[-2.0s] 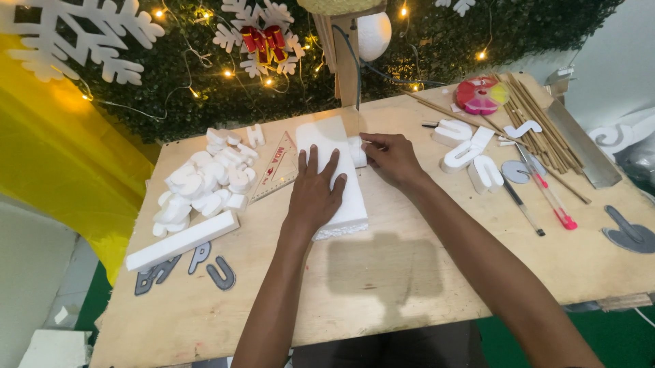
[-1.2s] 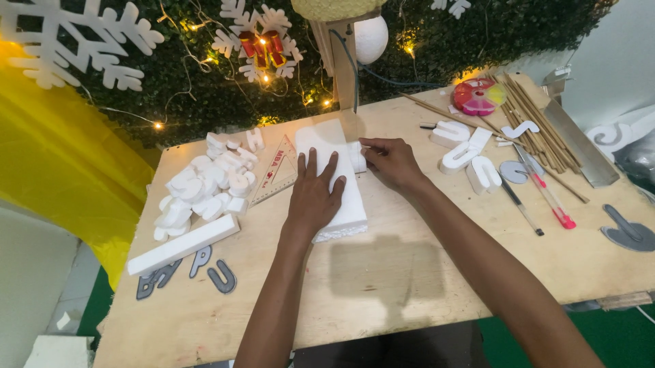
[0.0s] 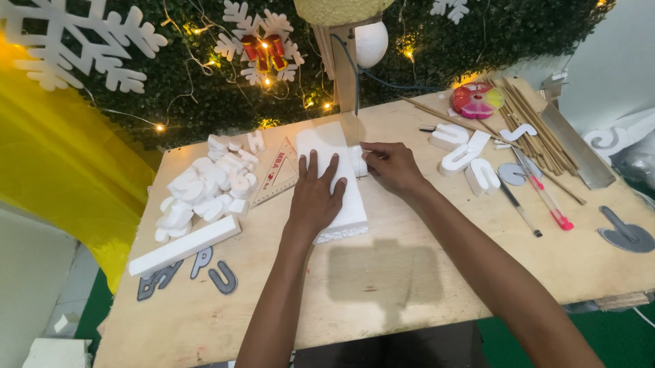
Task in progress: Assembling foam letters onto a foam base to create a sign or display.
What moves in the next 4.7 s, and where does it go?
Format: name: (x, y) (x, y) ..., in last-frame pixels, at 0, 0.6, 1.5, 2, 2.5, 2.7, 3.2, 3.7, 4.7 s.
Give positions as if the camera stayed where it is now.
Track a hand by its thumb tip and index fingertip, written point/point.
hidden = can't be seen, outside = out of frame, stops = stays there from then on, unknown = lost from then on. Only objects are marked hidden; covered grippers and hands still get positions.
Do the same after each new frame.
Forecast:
right hand: (365, 158)/(359, 147) (365, 158)/(359, 148) (368, 160)/(362, 150) (369, 161)/(364, 151) (368, 162)/(362, 151) (368, 163)/(363, 152) (370, 165)/(364, 153) stops

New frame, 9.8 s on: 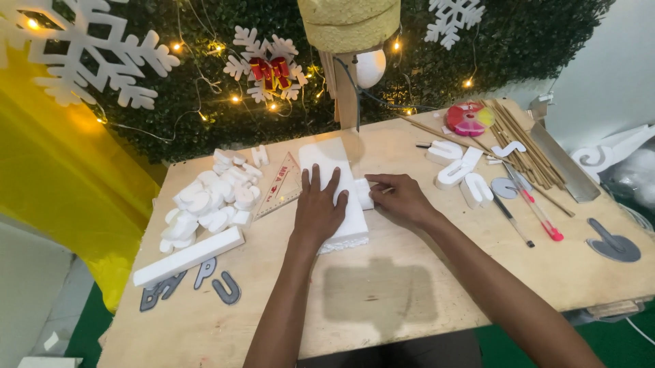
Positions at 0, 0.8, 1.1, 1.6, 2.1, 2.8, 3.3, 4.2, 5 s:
small white foam letter block: (364, 193) (365, 195) (365, 196) (365, 196) (366, 198) (366, 199) (367, 202) (372, 216) (265, 203)
right hand: (373, 196)/(367, 179) (373, 199)/(366, 181) (374, 199)/(367, 182) (374, 200)/(368, 182) (373, 202)/(368, 184) (375, 203)/(369, 185) (377, 203)/(370, 185) (378, 238)/(367, 196) (268, 227)/(254, 183)

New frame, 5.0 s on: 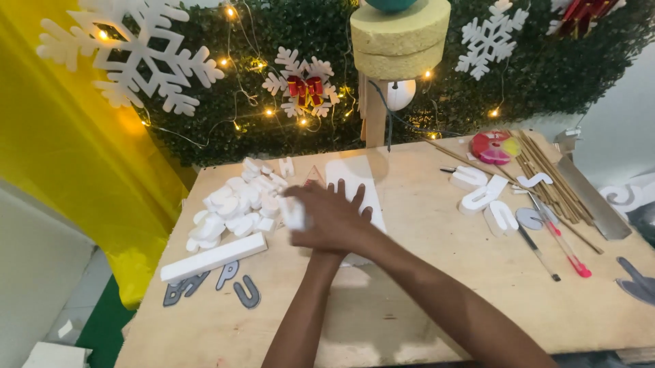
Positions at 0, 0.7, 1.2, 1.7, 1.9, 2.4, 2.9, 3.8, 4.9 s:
small white foam letter block: (294, 213) (275, 217) (263, 220) stops
white foam letter with a narrow slot: (470, 179) (470, 179) (470, 179) (458, 179) (445, 170) (388, 190) (378, 191) stops
right hand: (295, 236)/(284, 194) (267, 242)/(239, 216) (450, 202)/(455, 186) (462, 188)/(471, 176) (446, 180)/(456, 169) (391, 189)/(396, 187) (380, 189)/(379, 183) (378, 188)/(378, 182) (383, 190)/(383, 178)

